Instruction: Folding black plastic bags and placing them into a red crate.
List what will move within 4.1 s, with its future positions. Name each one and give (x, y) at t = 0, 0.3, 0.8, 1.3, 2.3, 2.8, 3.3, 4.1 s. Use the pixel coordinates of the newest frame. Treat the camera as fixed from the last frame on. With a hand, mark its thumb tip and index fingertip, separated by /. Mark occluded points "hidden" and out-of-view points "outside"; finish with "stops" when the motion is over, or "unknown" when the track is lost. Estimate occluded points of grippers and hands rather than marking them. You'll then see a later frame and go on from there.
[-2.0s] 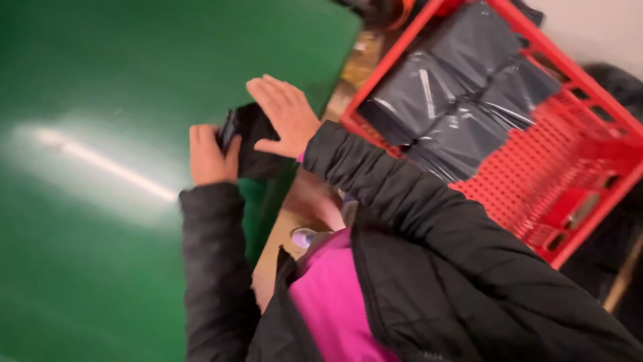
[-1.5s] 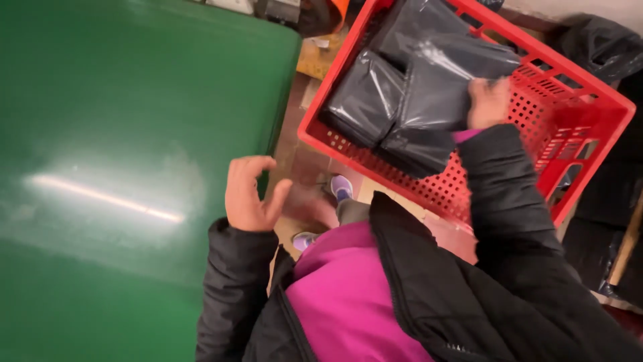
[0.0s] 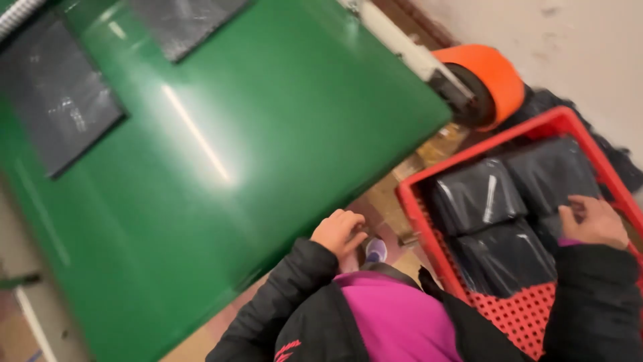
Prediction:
black plastic bag: (186, 18) (186, 18) (259, 114) (258, 150) (272, 129) (283, 145) (280, 159) (292, 176)
left hand: (362, 235)/(360, 222) (313, 238)/(308, 216) (317, 210)/(314, 192) (273, 193)/(275, 191) (274, 148)/(264, 133) (230, 154)/(256, 146) (276, 211)/(273, 210) (284, 172)/(272, 169)
right hand: (551, 208)/(563, 201) (358, 208)/(361, 182) (359, 215)/(357, 198) (390, 166)/(388, 150) (305, 86)/(305, 77) (343, 155)/(334, 151) (301, 203)/(288, 183) (319, 184)/(323, 177)

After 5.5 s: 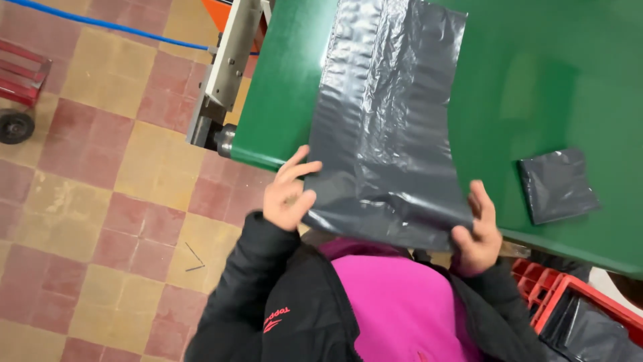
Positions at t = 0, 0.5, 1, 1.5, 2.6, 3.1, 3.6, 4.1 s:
black plastic bag: (558, 186) (558, 186) (558, 186) (558, 186) (558, 186) (558, 186) outside outside
black plastic bag: (387, 126) (417, 80) (412, 89) (409, 84) (439, 123) (456, 113) (627, 166) (608, 166)
left hand: (312, 192)/(295, 203) (368, 49)/(373, 31) (377, 52)/(377, 25) (352, 36)/(377, 50) (419, 93)/(415, 113) (462, 88)/(447, 79) outside/(636, 128) (638, 149)/(627, 131)
right hand: (455, 229)/(452, 207) (472, 78)/(474, 63) (468, 56)/(482, 39) (466, 53)/(473, 45) (441, 159)/(434, 145) (475, 132)/(471, 136) outside outside

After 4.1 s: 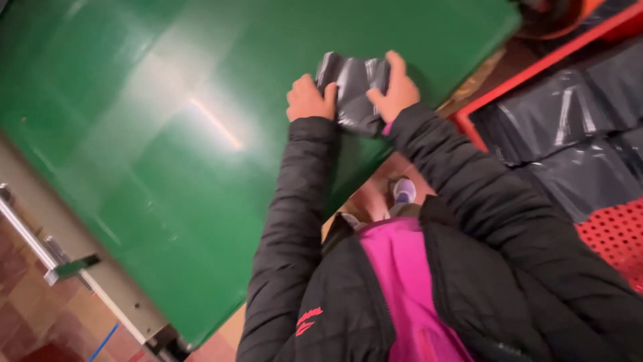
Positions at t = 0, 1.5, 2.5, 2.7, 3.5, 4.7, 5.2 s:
black plastic bag: (354, 93) (573, 185) stops
black plastic bag: hidden hidden (277, 59) (312, 93) (285, 120) (273, 137) (278, 146)
left hand: (331, 85)/(311, 84) (496, 184)/(501, 174) (369, 206)/(350, 170) (370, 198)/(355, 168) (212, 134)/(219, 137) (216, 143)/(246, 125) (266, 187)/(244, 171)
right hand: (371, 92)/(393, 52) (641, 210)/outside (437, 173)/(432, 166) (411, 174)/(405, 165) (306, 72)/(307, 57) (266, 95)/(259, 90) (326, 147)/(315, 143)

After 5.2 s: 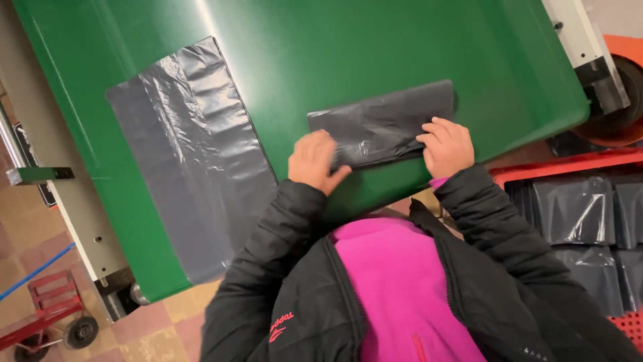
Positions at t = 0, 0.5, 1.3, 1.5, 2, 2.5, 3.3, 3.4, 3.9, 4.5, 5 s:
black plastic bag: (382, 125) (366, 157) (194, 354) stops
black plastic bag: (191, 159) (191, 159) (148, 229) (154, 240) (136, 264) (174, 261) (190, 266) (181, 269) (173, 270) (174, 278) (241, 231)
left hand: (343, 165)/(329, 138) (361, 150)/(361, 159) (251, 218)/(238, 216) (179, 280)/(172, 289) (175, 293)/(184, 293) (139, 316)/(151, 314) (161, 239)/(161, 230) (161, 244)/(146, 232) (133, 245)/(174, 230) (184, 285)/(181, 282) (222, 216)/(229, 225)
right hand: (426, 146)/(419, 137) (384, 185)/(375, 179) (328, 241)/(315, 227) (284, 272)/(249, 269) (243, 292)/(213, 284) (310, 230)/(298, 229) (246, 204)/(249, 183) (238, 200)/(237, 174) (227, 238)/(219, 233) (223, 292)/(198, 279) (275, 227)/(274, 224)

